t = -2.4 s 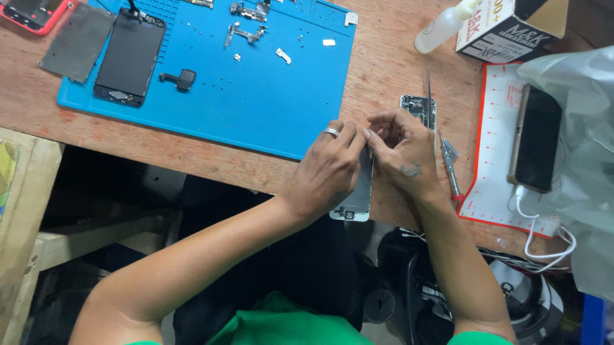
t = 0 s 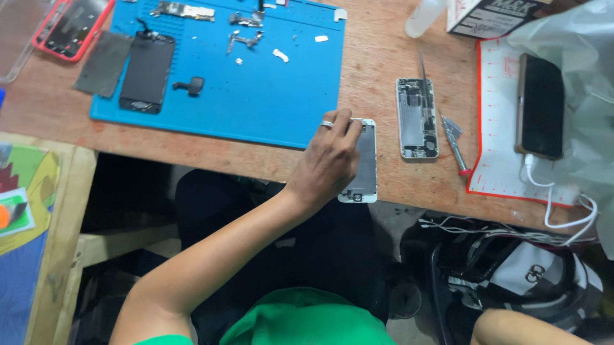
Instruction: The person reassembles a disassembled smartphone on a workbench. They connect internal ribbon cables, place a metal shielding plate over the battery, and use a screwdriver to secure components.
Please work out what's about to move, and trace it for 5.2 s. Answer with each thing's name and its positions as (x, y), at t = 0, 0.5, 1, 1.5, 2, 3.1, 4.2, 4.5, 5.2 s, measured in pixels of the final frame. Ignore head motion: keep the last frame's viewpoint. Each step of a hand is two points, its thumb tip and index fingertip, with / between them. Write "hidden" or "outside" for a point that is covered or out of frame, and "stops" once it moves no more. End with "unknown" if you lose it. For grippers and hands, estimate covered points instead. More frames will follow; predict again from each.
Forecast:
silver screwdriver with red cap: (455, 149) (453, 138) (477, 120) (424, 86) (390, 73) (390, 111) stops
left hand: (347, 149)/(353, 131) (350, 143)/(353, 129) (354, 146)/(356, 123) stops
right hand: (511, 339)/(526, 318) (454, 150)/(461, 140) (478, 131)/(482, 123) (422, 82)/(436, 72) (380, 77)/(403, 39) (372, 121)/(383, 114) (368, 124)/(382, 120) stops

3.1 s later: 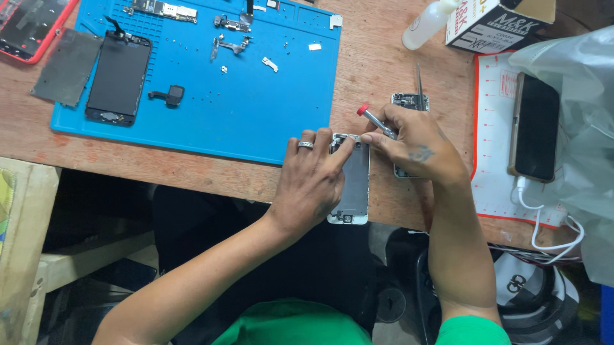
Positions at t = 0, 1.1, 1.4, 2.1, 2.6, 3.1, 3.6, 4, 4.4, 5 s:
silver screwdriver with red cap: (383, 127) (382, 122) (381, 122) (382, 123) (380, 123) (381, 121) (382, 121) (383, 119) (406, 95) (398, 89)
left hand: (335, 167)/(347, 137) (335, 167)/(349, 135) (336, 167)/(350, 134) (335, 168)/(349, 136) (335, 166)/(350, 134) (328, 162)/(339, 120) (340, 170)/(350, 141) stops
right hand: (364, 137)/(375, 128) (359, 139)/(374, 134) (358, 139)/(374, 133) (361, 138)/(373, 133) (357, 136)/(372, 135) (355, 137)/(372, 135) (357, 137)/(375, 135) (363, 126)/(375, 127) (407, 82)/(388, 98) (384, 88)/(434, 53)

